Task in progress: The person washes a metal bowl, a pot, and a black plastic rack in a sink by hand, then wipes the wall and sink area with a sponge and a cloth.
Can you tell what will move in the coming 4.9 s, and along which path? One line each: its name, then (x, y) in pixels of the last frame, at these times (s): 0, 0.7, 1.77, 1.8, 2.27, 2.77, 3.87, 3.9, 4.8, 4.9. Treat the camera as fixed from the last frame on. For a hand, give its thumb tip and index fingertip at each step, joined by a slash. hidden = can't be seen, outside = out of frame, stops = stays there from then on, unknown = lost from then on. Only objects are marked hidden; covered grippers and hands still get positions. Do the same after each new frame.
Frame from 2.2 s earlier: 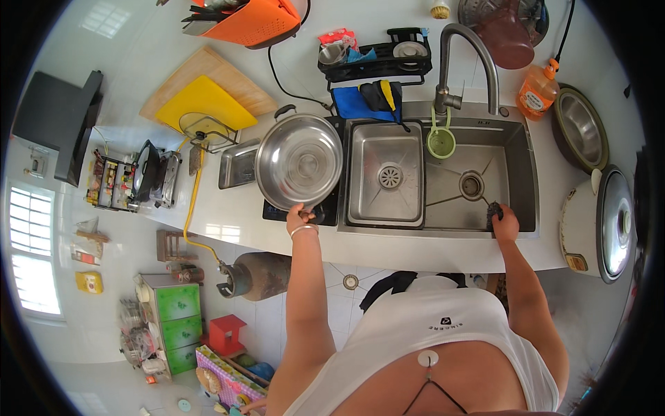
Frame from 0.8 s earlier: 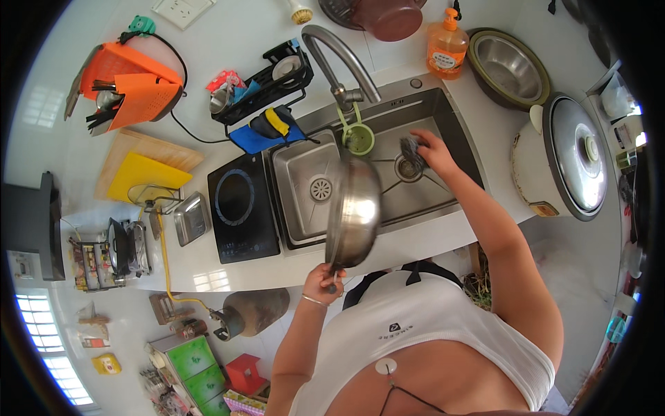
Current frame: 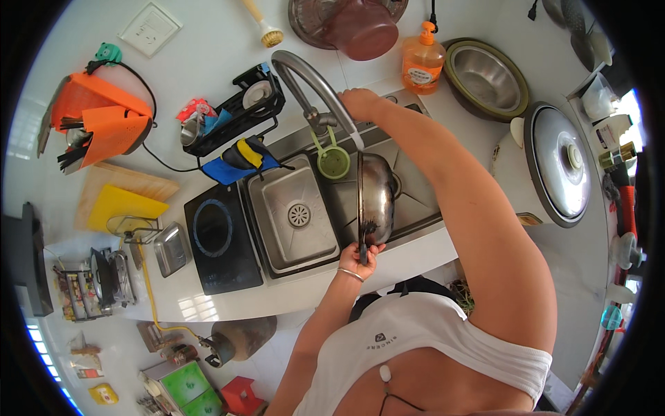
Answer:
steel pot with black handles: (375, 201) (385, 198) (381, 188) (382, 188) (398, 178) (378, 202) (383, 229) (382, 228) (202, 238) (205, 237)
gray scrubbing cloth: hidden hidden hidden hidden (429, 182) hidden (368, 119) (383, 116) (393, 231) (393, 232)
left hand: (360, 240)/(377, 244) (371, 230)/(388, 237) (357, 208)/(359, 215) (357, 207)/(360, 214) (382, 188)/(372, 186) (359, 229)/(342, 206) (353, 240)/(352, 215) (351, 240)/(351, 216) (225, 260)/(228, 256) (227, 258)/(231, 252)
right hand: (346, 110)/(345, 105) (378, 152)/(367, 143) (433, 174)/(433, 174) (435, 177)/(435, 177) (437, 181)/(432, 173) (367, 196)/(360, 195) (380, 113)/(369, 101) (393, 112)/(383, 101) (404, 229)/(394, 220) (404, 230)/(394, 221)

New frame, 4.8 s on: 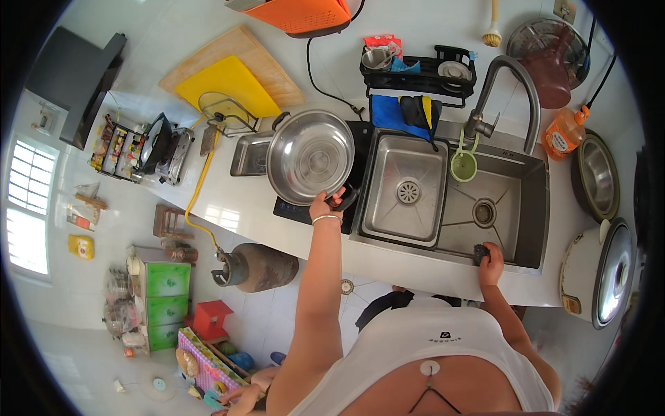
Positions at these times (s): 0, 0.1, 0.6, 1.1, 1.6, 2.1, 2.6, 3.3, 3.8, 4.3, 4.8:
gray scrubbing cloth: (480, 253) (479, 254) (482, 256) (485, 252) (462, 239) (408, 243) (409, 243) (403, 239) (401, 235) (393, 236) (393, 235)
glass lid with black knob: (224, 110) (224, 110) (224, 110) (224, 110) (224, 110) (224, 110) (227, 110) (202, 98) (296, 153) (319, 151) (318, 150)
left hand: (323, 191)/(329, 189) (324, 190)/(332, 187) (349, 187)/(354, 189) (391, 237)/(393, 230) (290, 216)/(294, 213) (229, 131)/(228, 132) (227, 116)/(224, 119) (200, 106)/(200, 107) (285, 148)/(287, 136) (312, 146)/(310, 133) (304, 152)/(295, 139)
right hand: (489, 257)/(486, 245) (489, 257)/(486, 245) (492, 258)/(491, 248) (493, 255)/(491, 243) (472, 246)/(469, 232) (419, 249)/(418, 235) (417, 248)/(422, 238) (412, 246)/(415, 235) (408, 242)/(410, 231) (401, 241)/(401, 231) (401, 240)/(401, 231)

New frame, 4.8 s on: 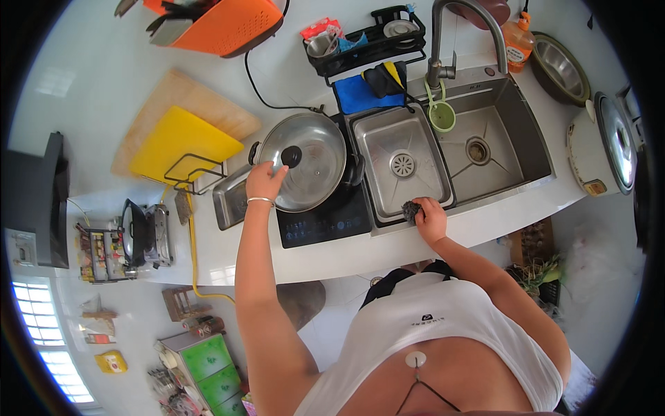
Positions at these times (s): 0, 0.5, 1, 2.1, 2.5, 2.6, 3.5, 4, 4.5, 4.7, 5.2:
gray scrubbing cloth: (412, 211) (414, 210) (412, 209) (379, 24) (374, 29) stops
left hand: (288, 170)/(272, 162) (309, 205)/(290, 170) (305, 204)/(287, 170) (314, 275)/(308, 264) (318, 271)/(314, 262) (323, 268)/(319, 259) (453, 267)/(453, 261) (454, 255)/(453, 251) (421, 206)/(420, 195) (353, 124)/(339, 115) (321, 83)/(322, 79)
right hand: (422, 211)/(417, 203) (424, 210)/(419, 201) (422, 210)/(419, 201) (392, 15)/(393, 11) (407, 50)/(398, 41) (417, 89)/(408, 83) (466, 64)/(455, 51) (456, 67)/(446, 54) (461, 56)/(446, 44) (462, 66)/(452, 59) (420, 63)/(413, 61)

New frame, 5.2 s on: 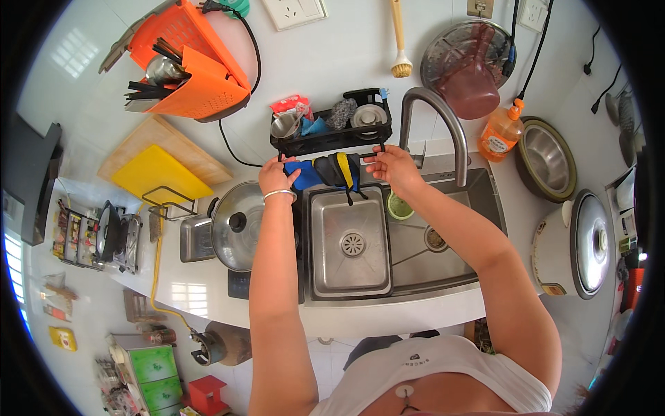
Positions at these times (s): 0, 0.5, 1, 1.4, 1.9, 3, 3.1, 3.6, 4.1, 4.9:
black towel bar with blue and yellow-gray cloths: (325, 172) (324, 174) (345, 224) (335, 300) (288, 289) (300, 289) stops
black plastic drip tray: hidden hidden hidden hidden hidden (330, 148) (332, 149) (337, 157) (341, 167) (406, 251)
left hand: (280, 161)/(283, 154) (275, 167)/(280, 159) (296, 229)/(297, 221) (289, 306)/(293, 300) (251, 292)/(252, 291) (291, 160)/(295, 157) (291, 155)/(295, 150) (292, 170)/(293, 157) (294, 192)/(295, 178) (386, 264)/(387, 250)
right hand: (380, 154)/(374, 151) (381, 144)/(374, 147) (406, 189)/(398, 193) (381, 266)/(375, 271) (372, 233)/(367, 232) (361, 145)/(364, 142) (361, 149)/(363, 146) (377, 157)/(378, 151) (381, 179)/(383, 172) (451, 262)/(448, 262)

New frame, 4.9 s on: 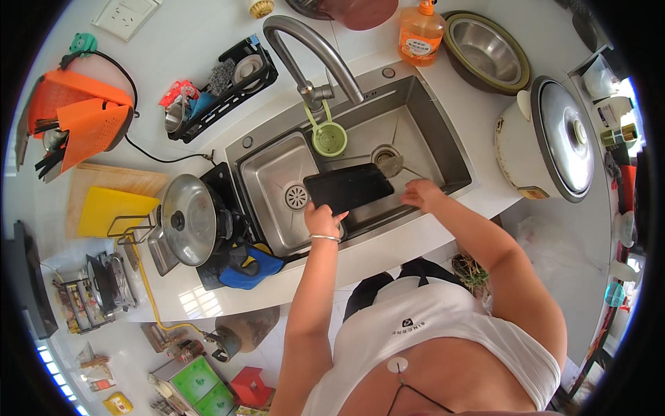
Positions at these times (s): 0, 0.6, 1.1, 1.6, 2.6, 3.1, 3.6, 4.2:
gray scrubbing cloth: (221, 76) (221, 76) (221, 76) (221, 76) (221, 81) (298, 109) (382, 153) (362, 187)
black plastic drip tray: (348, 188) (363, 183) (381, 178) (389, 160) (383, 182) (379, 177) (384, 158) (384, 156)
left hand: (330, 208)/(328, 192) (342, 213)/(340, 196) (359, 204)/(354, 193) (372, 189)/(368, 178) (369, 200)/(367, 188) (369, 194)/(368, 186) (368, 189)/(364, 162) (349, 170)/(358, 163)
right hand: (407, 184)/(404, 185) (337, 86)/(329, 81) (367, 109)/(357, 92) (384, 168)/(377, 156) (229, 71)/(222, 69) (306, 114)/(301, 91) (385, 155)/(377, 143) (374, 191)/(362, 187)

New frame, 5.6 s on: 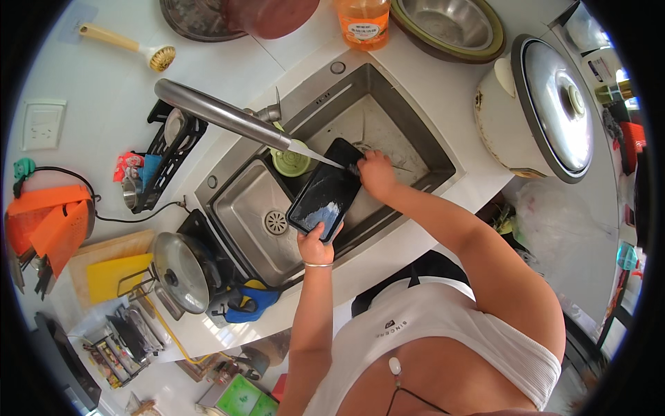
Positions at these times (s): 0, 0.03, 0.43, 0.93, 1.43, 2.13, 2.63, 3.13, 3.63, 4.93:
gray scrubbing cloth: (356, 168) (357, 162) (332, 186) (353, 151) (335, 163) (349, 189) (341, 219) stops
black plastic drip tray: (326, 190) (327, 189) (344, 185) (342, 195) (333, 207) (261, 241) stops
black plastic rack with small items: (165, 156) (165, 156) (165, 156) (165, 156) (165, 156) (165, 156) (165, 156) (165, 156) (165, 156) (209, 202)
left hand: (324, 225)/(313, 207) (325, 225)/(315, 207) (336, 220)/(327, 201) (340, 228)/(332, 208) (331, 237)/(324, 223) (271, 261)/(270, 259) (250, 250)/(260, 239) (134, 202)/(157, 196) (146, 206)/(162, 195) (177, 255)/(176, 240)
right hand: (364, 169)/(364, 166) (364, 164)/(365, 161) (337, 178)/(336, 173) (355, 156)/(354, 149) (350, 163)/(346, 153) (362, 175)/(365, 166) (340, 169)/(339, 166) (212, 125)/(219, 120) (266, 106)/(275, 85) (268, 169)/(270, 146)

